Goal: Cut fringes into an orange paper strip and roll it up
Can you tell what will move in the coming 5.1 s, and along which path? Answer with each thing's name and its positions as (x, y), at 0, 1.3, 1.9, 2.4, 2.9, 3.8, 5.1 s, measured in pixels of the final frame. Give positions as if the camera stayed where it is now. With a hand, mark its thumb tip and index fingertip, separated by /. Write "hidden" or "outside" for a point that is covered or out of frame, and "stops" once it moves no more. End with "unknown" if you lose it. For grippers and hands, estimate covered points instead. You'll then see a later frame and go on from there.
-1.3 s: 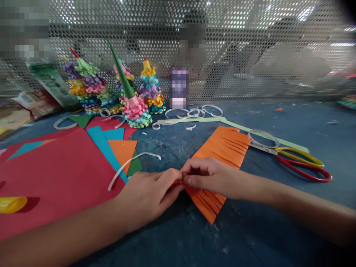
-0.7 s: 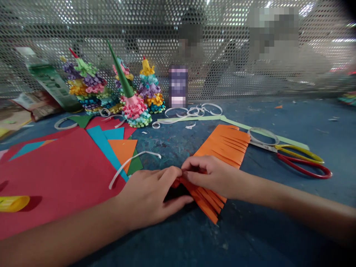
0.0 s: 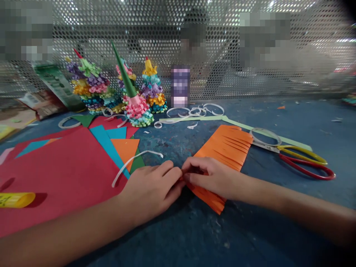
orange fringed paper strip: (219, 158) (207, 145) (205, 141) (203, 144) stops
left hand: (181, 182)/(176, 181) (166, 158)/(163, 156) (181, 181)/(180, 173) (180, 167)/(177, 171) (178, 167)/(179, 168) (177, 171)/(175, 172) (178, 175)/(177, 175)
right hand: (187, 177)/(184, 180) (191, 159)/(182, 156) (185, 157)/(177, 154) (187, 169)/(184, 171) (183, 168)/(185, 172) (184, 171)/(184, 174) (188, 172)/(187, 174)

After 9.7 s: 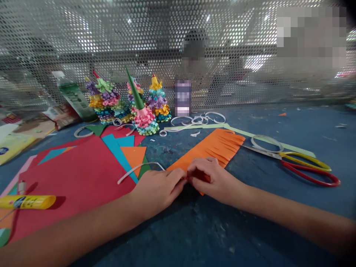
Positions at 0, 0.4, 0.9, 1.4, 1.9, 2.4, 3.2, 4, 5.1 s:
white curved plastic tie: (139, 166) (139, 166) (139, 166) (139, 166) (139, 166) (139, 166) (137, 169) (159, 171) (138, 169)
left hand: (183, 182)/(181, 180) (184, 183)/(180, 184) (184, 182)/(182, 182) (184, 182)/(180, 183) (184, 183)/(181, 183) (184, 183)/(181, 184) (183, 179)/(175, 179) (166, 156)/(165, 152) (188, 186)/(183, 184)
right hand: (194, 179)/(190, 180) (192, 177)/(191, 179) (191, 177)/(191, 181) (190, 177)/(190, 180) (189, 176)/(191, 180) (189, 175)/(192, 182) (193, 176)/(188, 180) (192, 182)/(181, 176) (192, 183)/(191, 186)

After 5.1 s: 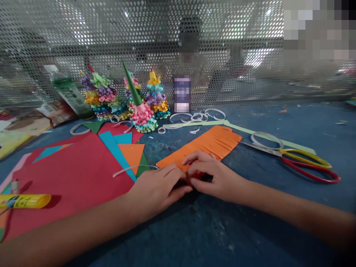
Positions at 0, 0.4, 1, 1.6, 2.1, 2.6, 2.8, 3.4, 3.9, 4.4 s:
left hand: (187, 184)/(182, 182) (185, 186)/(183, 184) (187, 186)/(182, 183) (184, 185)/(183, 186) (184, 185)/(183, 187) (183, 185)/(185, 182) (182, 188)/(186, 184) (183, 184)/(182, 184) (181, 183)/(180, 185) (181, 178)/(179, 179)
right hand: (191, 180)/(191, 184) (190, 184)/(193, 185) (193, 182)/(194, 185) (195, 180)/(191, 184) (194, 183)/(191, 183) (195, 182)/(193, 186) (195, 182)/(193, 185) (197, 181)/(197, 188) (194, 180)/(191, 181) (192, 178)/(188, 176)

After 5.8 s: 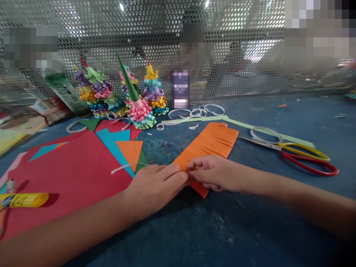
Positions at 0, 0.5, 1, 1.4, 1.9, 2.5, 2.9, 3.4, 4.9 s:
orange fringed paper strip: (207, 152) (207, 152) (207, 152) (206, 152) (206, 152) (208, 152) (210, 153) (210, 153) (215, 156)

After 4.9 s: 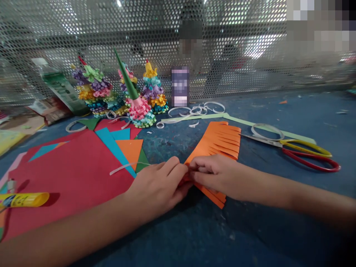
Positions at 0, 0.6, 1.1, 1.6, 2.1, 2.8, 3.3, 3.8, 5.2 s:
orange fringed paper strip: (215, 154) (205, 141) (199, 141) (204, 144) (204, 144) (206, 144) (207, 146) (208, 146) (211, 148)
white curved plastic tie: (133, 163) (158, 176) (133, 163) stops
left hand: (188, 181)/(182, 179) (168, 153)/(168, 149) (181, 173)/(177, 172) (185, 169)/(182, 173) (185, 172)/(186, 175) (185, 175)/(185, 181) (184, 182)/(187, 178) (188, 181)/(185, 180) (185, 177)/(186, 174)
right hand: (192, 175)/(194, 183) (195, 161)/(188, 159) (196, 165)/(190, 164) (192, 173)/(190, 174) (192, 173)/(192, 176) (194, 173)/(191, 175) (197, 180)/(198, 180) (195, 179)/(196, 184) (193, 176)/(193, 177)

